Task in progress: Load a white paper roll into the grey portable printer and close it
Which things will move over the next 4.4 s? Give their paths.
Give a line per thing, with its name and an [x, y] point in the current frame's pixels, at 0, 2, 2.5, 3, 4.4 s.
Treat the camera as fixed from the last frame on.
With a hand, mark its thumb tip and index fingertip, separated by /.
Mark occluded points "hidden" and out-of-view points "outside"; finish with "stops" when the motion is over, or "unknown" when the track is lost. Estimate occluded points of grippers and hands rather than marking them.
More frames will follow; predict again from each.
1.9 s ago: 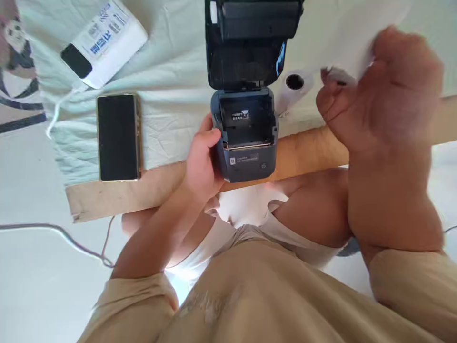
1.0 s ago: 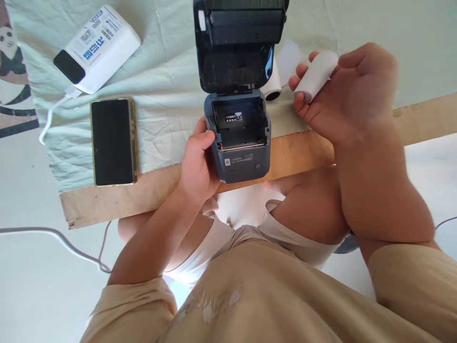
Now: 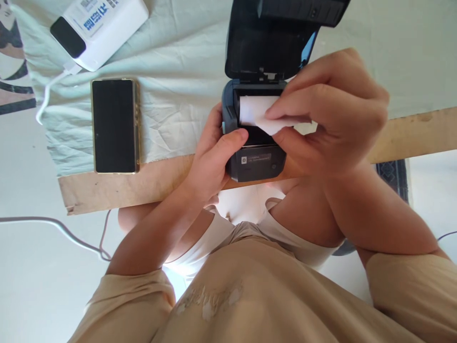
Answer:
grey portable printer: [255, 129] [258, 132] [257, 130] [259, 126] [246, 120]
left hand: [248, 118]/[244, 108] [236, 112]/[241, 106] [213, 105]/[243, 111] [214, 96]/[247, 104] [209, 95]/[233, 105]
right hand: [280, 117]/[263, 125] [274, 155]/[264, 86] [273, 147]/[272, 75] [273, 148]/[300, 66] unknown

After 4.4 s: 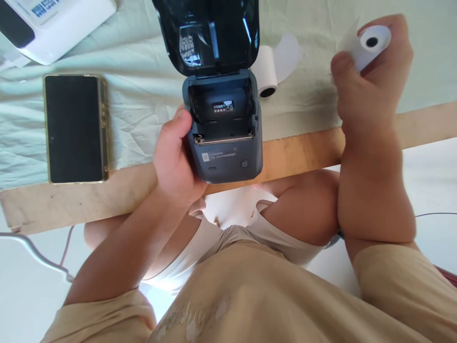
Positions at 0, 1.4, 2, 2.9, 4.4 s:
grey portable printer: [224, 122] [225, 123] [234, 129] [239, 131] [240, 131]
white paper roll with wide black core: [266, 71] [290, 74] [292, 73] [301, 85] [244, 146]
left hand: [183, 96]/[209, 106] [191, 104]/[211, 108] [203, 106]/[217, 107] [218, 107]/[226, 110] [239, 146]/[221, 96]

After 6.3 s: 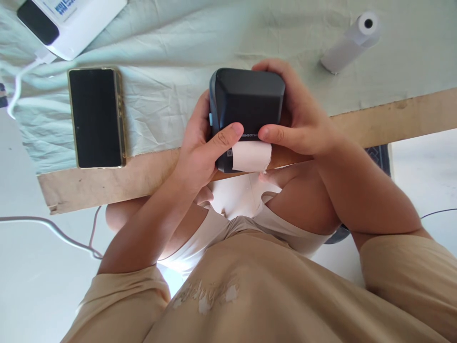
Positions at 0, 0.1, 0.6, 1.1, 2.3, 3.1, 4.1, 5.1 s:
grey portable printer: [246, 116] [246, 116] [246, 114] [245, 109] [239, 116] [243, 123] [244, 117] [236, 114]
white paper roll with narrow core: [350, 44] [350, 44] [350, 44] [350, 44] [350, 44] [350, 44] outside [236, 116]
white paper roll with wide black core: hidden hidden hidden [250, 116] [368, 18] [289, 72] stops
left hand: [239, 112]/[239, 97] [238, 113]/[238, 98] [200, 87]/[235, 96] [206, 85]/[233, 93] [201, 87]/[218, 82] [206, 91]/[217, 82] [211, 92]/[218, 83] [229, 106]/[221, 83]
right hand: [257, 141]/[250, 75] [257, 141]/[250, 75] [258, 130]/[246, 71] [267, 104]/[276, 55] [368, 20]/[346, 12] [339, 55]/[359, 9] [396, 10]/outside [241, 138]/[243, 150]

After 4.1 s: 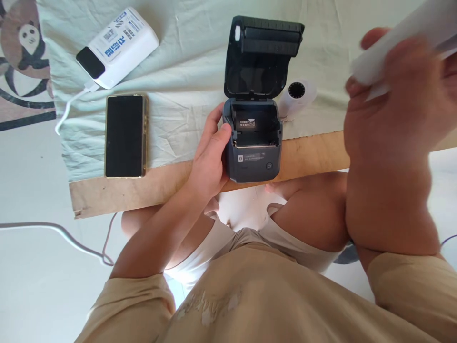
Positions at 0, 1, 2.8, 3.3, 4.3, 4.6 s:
white paper roll with narrow core: [396, 46] [248, 136] hidden hidden hidden hidden
left hand: [226, 115]/[231, 107] [241, 128]/[234, 108] [261, 161]/[229, 100] [245, 139]/[239, 117] [211, 113]/[233, 106] [208, 115]/[236, 124]
right hand: [384, 51]/[392, 15] [251, 154]/[252, 165] [267, 144]/[263, 134] [258, 154]/[253, 103] [256, 135]/[255, 100] unknown

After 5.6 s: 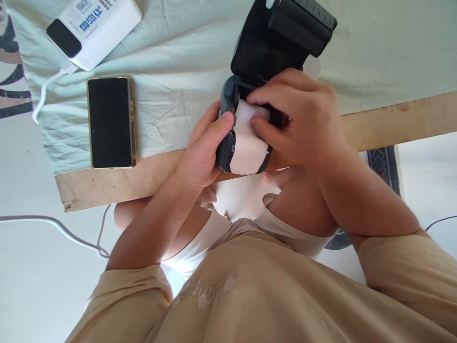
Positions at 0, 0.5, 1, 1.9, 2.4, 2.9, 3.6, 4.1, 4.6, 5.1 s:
white paper roll with narrow core: [251, 121] [267, 113] [399, 28] [351, 48] stops
white paper roll with wide black core: [311, 67] [311, 67] [311, 67] [311, 67] [298, 84] [313, 68] [257, 100] [241, 118] [241, 123] hidden
left hand: [233, 103]/[245, 110] [233, 100]/[245, 111] [230, 100]/[244, 112] [229, 102]/[244, 112] [227, 101]/[243, 111] [227, 103]/[243, 112] [224, 99]/[239, 107] [222, 104]/[233, 105] [245, 130]/[229, 102] [230, 116]/[229, 109]
right hand: [256, 118]/[251, 112] [270, 129]/[269, 95] [381, 27]/[393, 24] [360, 63]/[375, 3] [276, 93]/[281, 81] [311, 73]/[312, 40] [265, 119]/[256, 110] [249, 133]/[245, 144] [291, 73]/[284, 20] [246, 128]/[240, 74]

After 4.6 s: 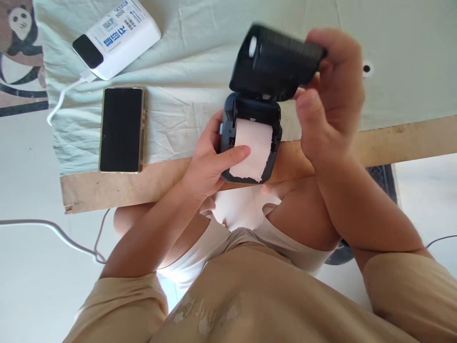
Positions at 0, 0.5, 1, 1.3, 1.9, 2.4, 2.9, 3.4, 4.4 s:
white paper roll with wide black core: [253, 141] hidden hidden hidden [257, 136] [263, 136] [358, 78] [303, 96] [301, 97]
left hand: [254, 145]/[240, 118] [241, 131]/[240, 124] [241, 129]/[242, 121] [217, 110]/[244, 120] [232, 114]/[248, 123] [249, 126]/[251, 116] [233, 118]/[243, 119] [237, 121]/[243, 119] [240, 121]/[242, 117]
right hand: [301, 99]/[295, 53] [257, 144]/[252, 94] [254, 140]/[250, 98] [254, 134]/[259, 94] [292, 113]/[305, 90] [266, 137]/[258, 128] [354, 76]/[343, 71] [288, 116]/[297, 89] [373, 69]/[369, 55]

